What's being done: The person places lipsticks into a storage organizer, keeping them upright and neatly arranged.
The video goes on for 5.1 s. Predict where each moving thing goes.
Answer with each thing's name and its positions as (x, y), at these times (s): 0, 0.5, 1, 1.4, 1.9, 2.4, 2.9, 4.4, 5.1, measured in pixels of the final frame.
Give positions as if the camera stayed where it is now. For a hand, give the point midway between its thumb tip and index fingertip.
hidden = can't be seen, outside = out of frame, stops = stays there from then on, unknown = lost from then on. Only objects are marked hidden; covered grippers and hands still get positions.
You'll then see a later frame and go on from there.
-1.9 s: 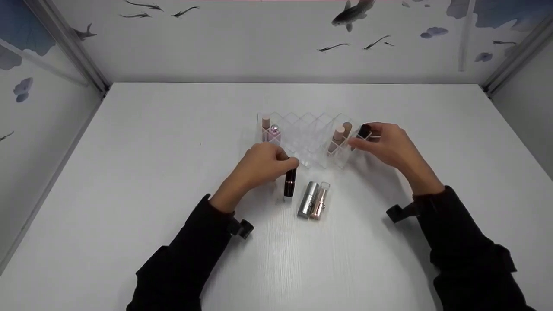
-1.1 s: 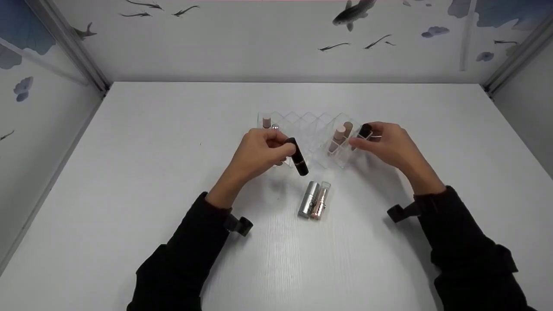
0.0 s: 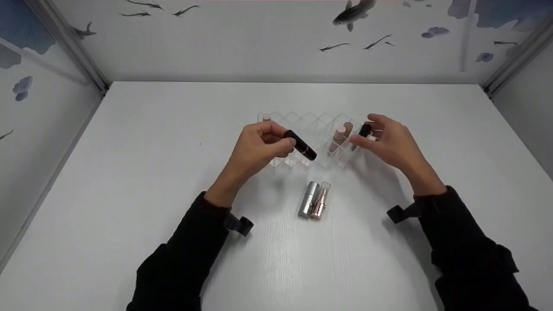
left hand: (296, 144) (296, 139) (301, 140) (302, 140) (303, 138) (307, 138) (311, 137) (308, 135) (305, 132)
right hand: (362, 129) (358, 118) (326, 148) (317, 163) (318, 161) (315, 167) (313, 175) (346, 128) (353, 135)

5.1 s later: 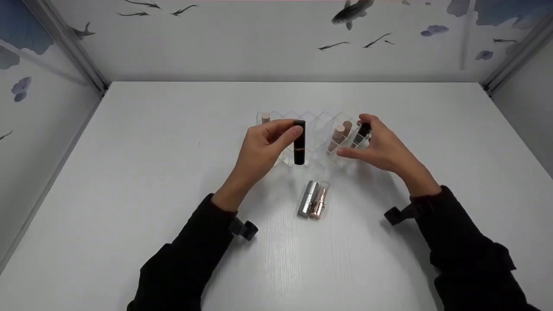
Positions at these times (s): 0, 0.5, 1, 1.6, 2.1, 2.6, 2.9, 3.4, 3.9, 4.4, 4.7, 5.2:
black lipstick with gold band: (300, 143) (293, 131) (287, 113) (293, 117) (292, 123) (292, 130) (292, 134) stops
left hand: (305, 130) (298, 125) (290, 111) (297, 114) (298, 118) (297, 127) (296, 130) (292, 132) (291, 127) (273, 115) (269, 118) (265, 125)

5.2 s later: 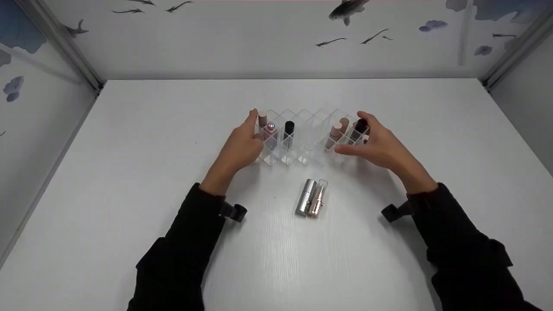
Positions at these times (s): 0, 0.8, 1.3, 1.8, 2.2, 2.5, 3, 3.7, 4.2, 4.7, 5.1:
right hand: (351, 130) (354, 134) (356, 133) (350, 121) (331, 148) (325, 170) (325, 188) (328, 189) (328, 192) (329, 194) (331, 196)

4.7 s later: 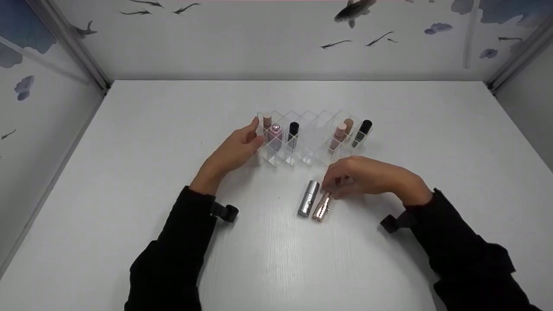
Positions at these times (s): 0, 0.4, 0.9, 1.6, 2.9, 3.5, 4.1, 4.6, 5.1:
rose-gold lipstick with clear cap: (323, 205) (324, 205) (321, 195) (317, 160) (317, 145) stops
left hand: (266, 129) (266, 129) (266, 129) (265, 128) (303, 141) (307, 147) (307, 146) (305, 145) (307, 153)
right hand: (333, 195) (334, 197) (336, 189) (335, 165) (334, 154) (334, 155) (334, 151) stops

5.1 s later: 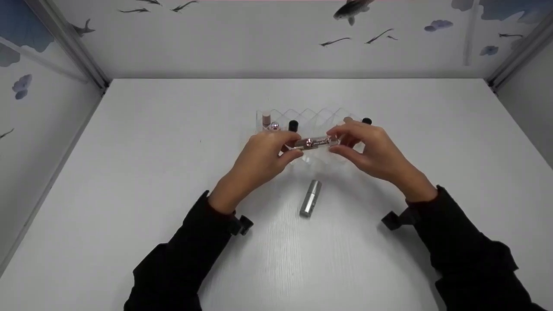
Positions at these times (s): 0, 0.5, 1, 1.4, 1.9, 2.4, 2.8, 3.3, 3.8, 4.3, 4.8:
rose-gold lipstick with clear cap: (315, 143) (318, 146) (323, 151) (325, 153) (326, 154) (328, 153) (331, 151) (330, 149) (332, 145) (335, 139) (340, 132)
left hand: (306, 151) (313, 161) (321, 171) (324, 175) (326, 176) (328, 177) (322, 159) (274, 118) (267, 125) (273, 132) unknown
right hand: (333, 146) (333, 144) (333, 141) (332, 143) (332, 142) (332, 141) (334, 137) (336, 137) (340, 135) (344, 129) (353, 123)

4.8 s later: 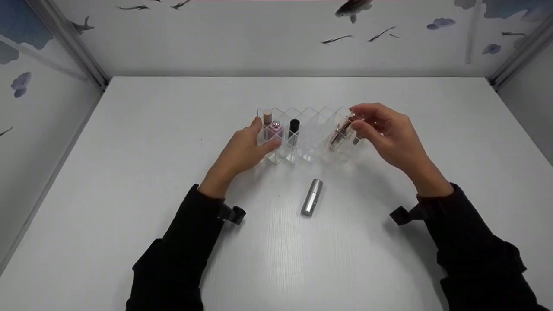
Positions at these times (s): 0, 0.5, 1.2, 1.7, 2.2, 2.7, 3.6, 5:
rose-gold lipstick with clear cap: (342, 130) (342, 124) (339, 133) (333, 142) (331, 147) stops
right hand: (355, 121) (354, 123) (347, 131) (339, 138) (336, 143) (336, 144) (350, 126) unknown

